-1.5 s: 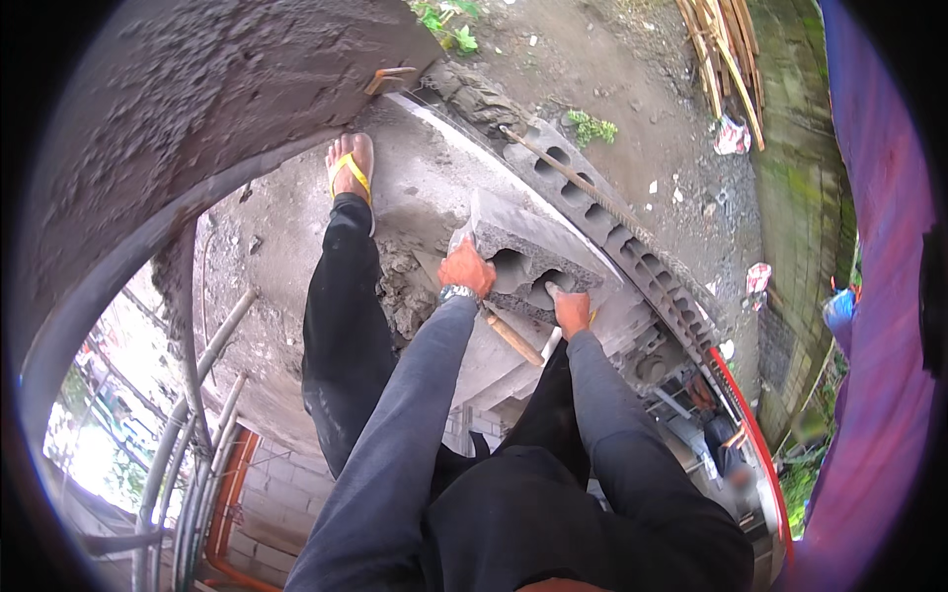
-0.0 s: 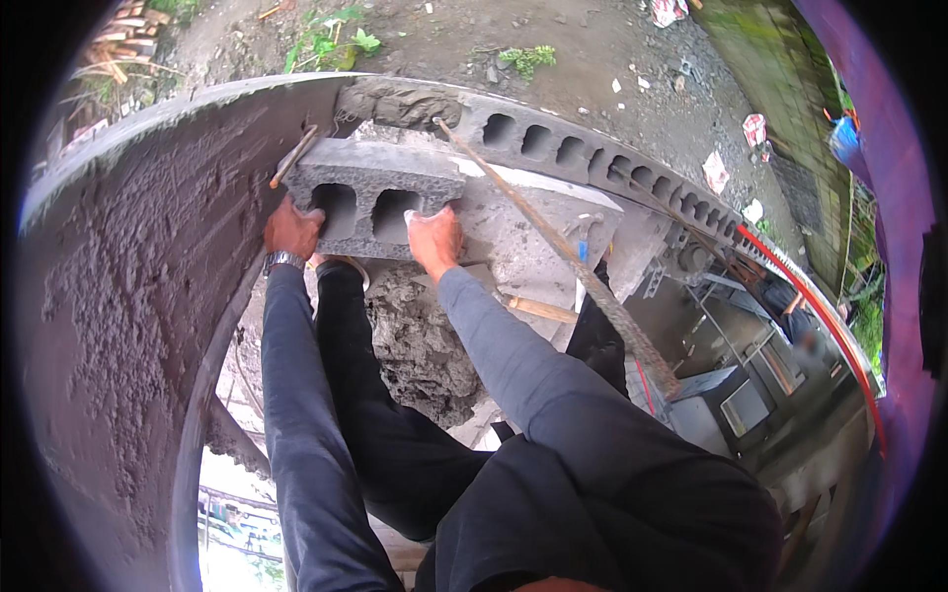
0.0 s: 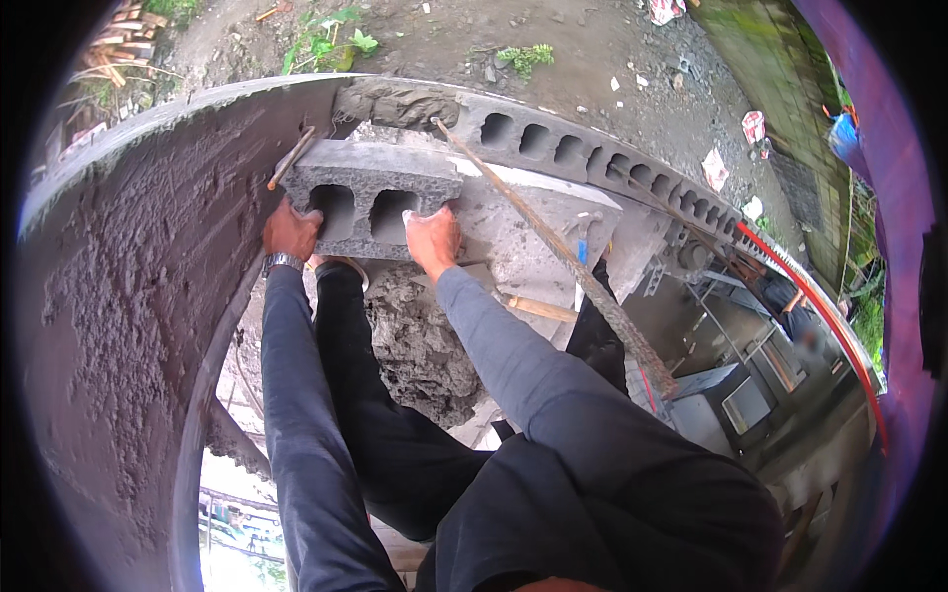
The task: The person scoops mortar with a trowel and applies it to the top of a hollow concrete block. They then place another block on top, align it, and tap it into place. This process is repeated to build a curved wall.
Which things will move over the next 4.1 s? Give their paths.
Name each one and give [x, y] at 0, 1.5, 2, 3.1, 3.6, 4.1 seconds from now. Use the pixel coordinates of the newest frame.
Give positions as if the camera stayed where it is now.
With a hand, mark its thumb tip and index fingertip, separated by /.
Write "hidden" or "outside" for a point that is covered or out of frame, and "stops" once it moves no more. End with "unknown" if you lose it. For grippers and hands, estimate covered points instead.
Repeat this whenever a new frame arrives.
gray two-hole concrete block: [366, 209] [410, 281] [533, 274] [511, 210] [535, 198] [558, 166]
left hand: [313, 209]/[288, 195] [396, 331]/[370, 335] [488, 300]/[458, 299] [448, 236]/[414, 208] [404, 136]/[394, 130] [517, 162]/[483, 141]
right hand: [408, 209]/[431, 211] [463, 250]/[483, 226] [570, 273]/[586, 262] [536, 240]/[549, 237] [574, 218]/[570, 220] [572, 198]/[571, 204]

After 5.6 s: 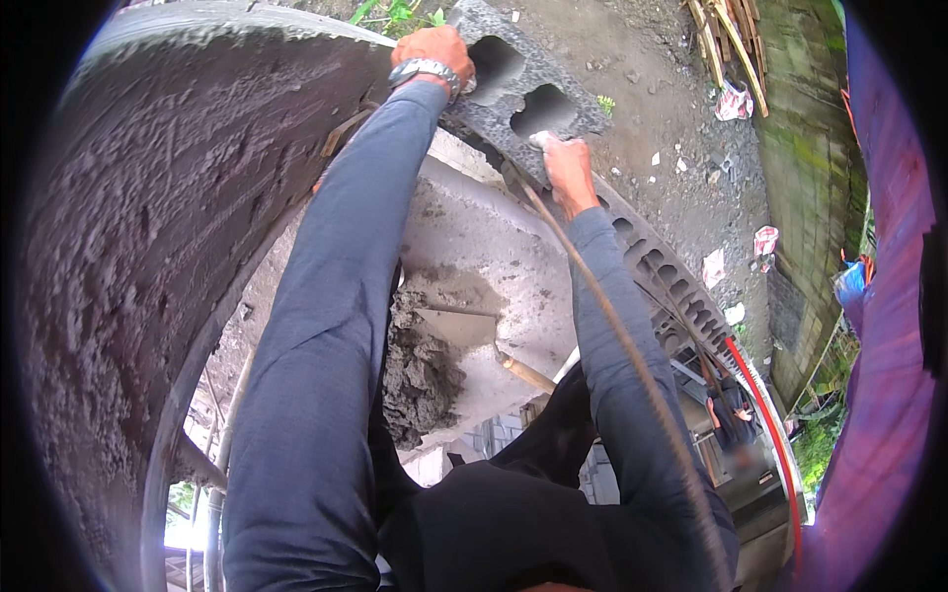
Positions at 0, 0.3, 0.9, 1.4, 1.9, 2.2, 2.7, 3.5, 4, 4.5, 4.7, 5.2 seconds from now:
gray two-hole concrete block: [518, 89] [498, 90] [470, 104] [461, 111] [455, 114] [451, 114] [457, 114] [448, 116] stops
left hand: [453, 59]/[438, 55] [444, 66]/[420, 54] [418, 78]/[399, 69] [410, 89]/[397, 77] [404, 106]/[389, 93] [405, 105]/[390, 86] [411, 102]/[395, 87] [399, 107]/[385, 89] [401, 115]/[385, 94] stops
right hand: [533, 135]/[541, 158] [516, 132]/[518, 146] [493, 141]/[501, 157] [485, 145]/[496, 159] [480, 146]/[505, 153] [477, 146]/[503, 155] [478, 145]/[506, 158] [525, 123]/[541, 115] [486, 129]/[505, 110] [492, 126]/[502, 114] [491, 128]/[502, 117] [489, 128]/[502, 108]

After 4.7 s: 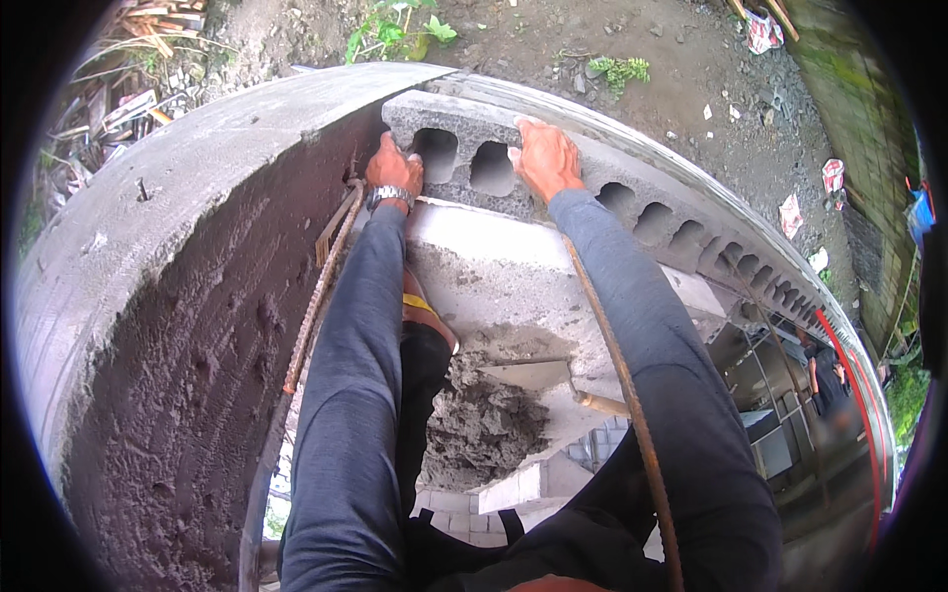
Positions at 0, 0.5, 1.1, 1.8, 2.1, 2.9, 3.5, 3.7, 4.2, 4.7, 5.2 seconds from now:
gray two-hole concrete block: [464, 155] [463, 154] [473, 153] [469, 147] [472, 143] [472, 138] [469, 129] [472, 128] [468, 132] [481, 151] [486, 158]
left hand: [418, 160]/[392, 142] [419, 157]/[390, 138] [479, 196]/[437, 180] [493, 191]/[464, 171] [497, 192]/[466, 171] [502, 189]/[469, 169] [505, 183]/[472, 162] [508, 184]/[478, 162] [492, 176]/[469, 159] [505, 220]/[497, 203] [508, 228]/[501, 217]
right hand: [515, 151]/[524, 134] [514, 151]/[522, 123] [517, 146]/[529, 118] [514, 136]/[526, 107] [514, 134]/[526, 105] [516, 128]/[526, 101] [510, 123]/[527, 89] [516, 119]/[527, 90] [515, 121]/[522, 89] [536, 134]/[542, 106] [542, 137]/[544, 116]

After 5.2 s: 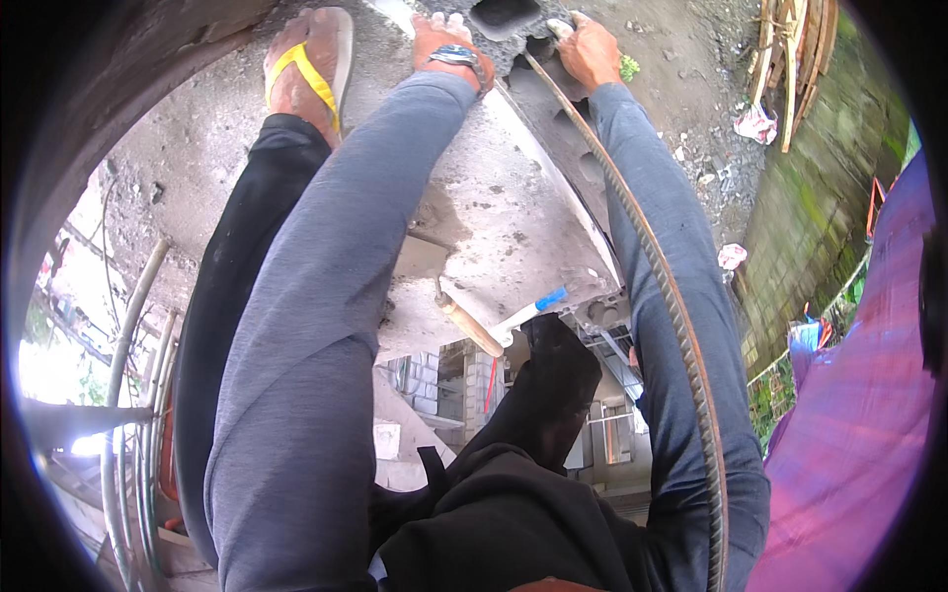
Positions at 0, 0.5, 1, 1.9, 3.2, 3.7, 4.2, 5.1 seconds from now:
gray two-hole concrete block: [493, 7] outside outside outside outside outside outside [465, 5]
left hand: [471, 76]/[465, 66] [462, 44]/[454, 17] outside outside outside outside outside outside
right hand: [558, 26]/[570, 14] [564, 40]/[583, 30] [498, 97]/[503, 84] [508, 84]/[510, 64] [493, 77]/[496, 75] [489, 82]/[500, 71] [502, 77]/[508, 66] [518, 61]/[522, 59]

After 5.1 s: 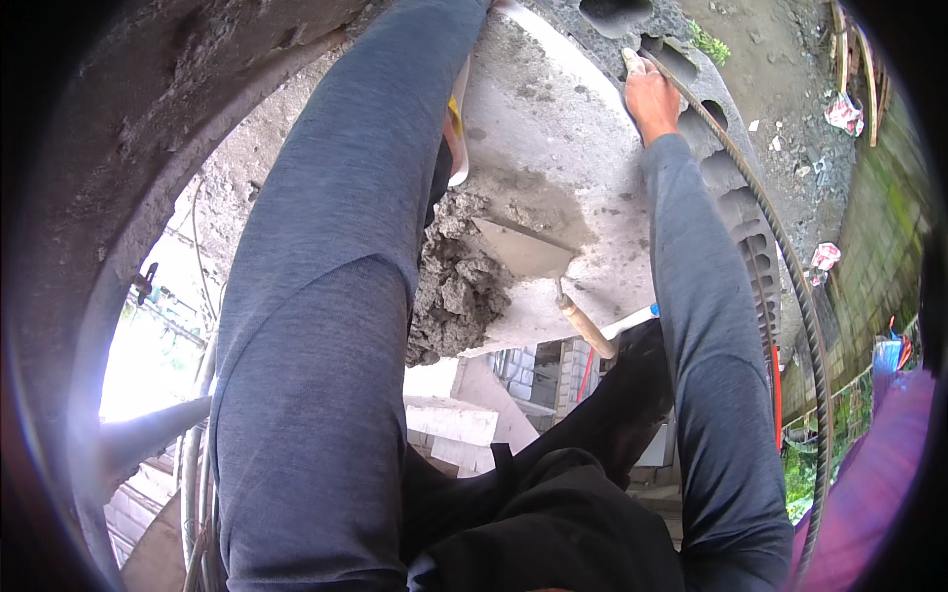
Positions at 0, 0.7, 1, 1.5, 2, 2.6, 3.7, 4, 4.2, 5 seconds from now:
gray two-hole concrete block: [595, 9] [610, 8] [617, 16] outside [415, 173] [415, 173] outside outside outside outside
left hand: outside outside outside outside [482, 424]/[517, 360] [532, 513]/[555, 459] outside outside stops
right hand: [634, 59]/[636, 57] [634, 56]/[635, 60] [635, 60]/[634, 57] [627, 52]/[633, 55] [637, 53]/[646, 55] [643, 55]/[645, 56] [671, 18]/[677, 8] stops

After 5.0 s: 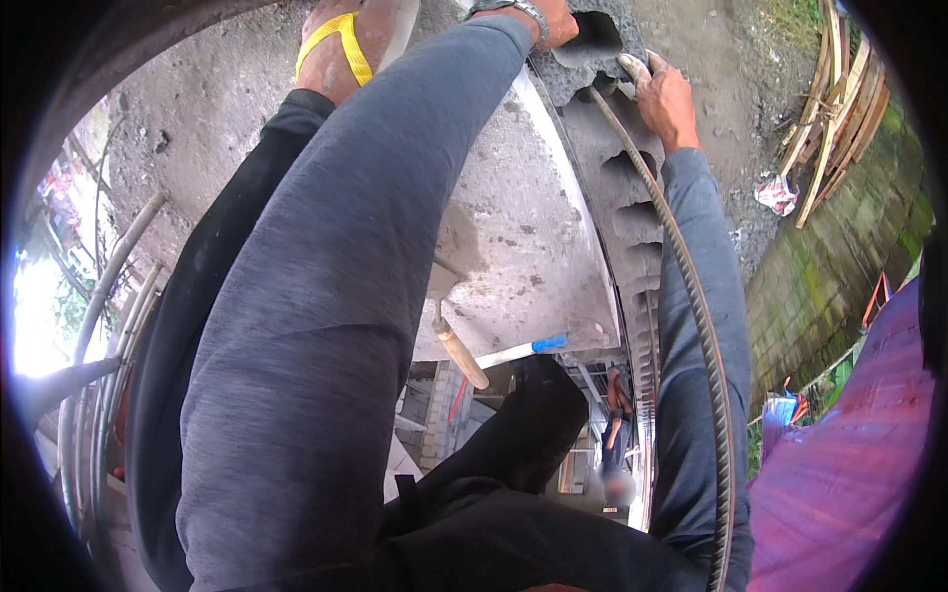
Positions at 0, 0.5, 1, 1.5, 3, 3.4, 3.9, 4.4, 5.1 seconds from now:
gray two-hole concrete block: [578, 10] [578, 34] [572, 40] outside [597, 40] [586, 5] [561, 20] [569, 27] [593, 30]
left hand: [559, 10]/outside [556, 6]/outside [559, 6]/outside [558, 19]/outside [578, 13]/outside [546, 21]/outside [575, 12]/outside [570, 6]/outside [567, 16]/outside
right hand: [629, 58]/[639, 54] [626, 57]/[640, 53] [627, 55]/[643, 52] [624, 59]/[643, 55] [637, 65]/[657, 60] [622, 161]/[628, 166] [580, 69]/[609, 58] [578, 73]/[606, 60] [636, 73]/[648, 53]

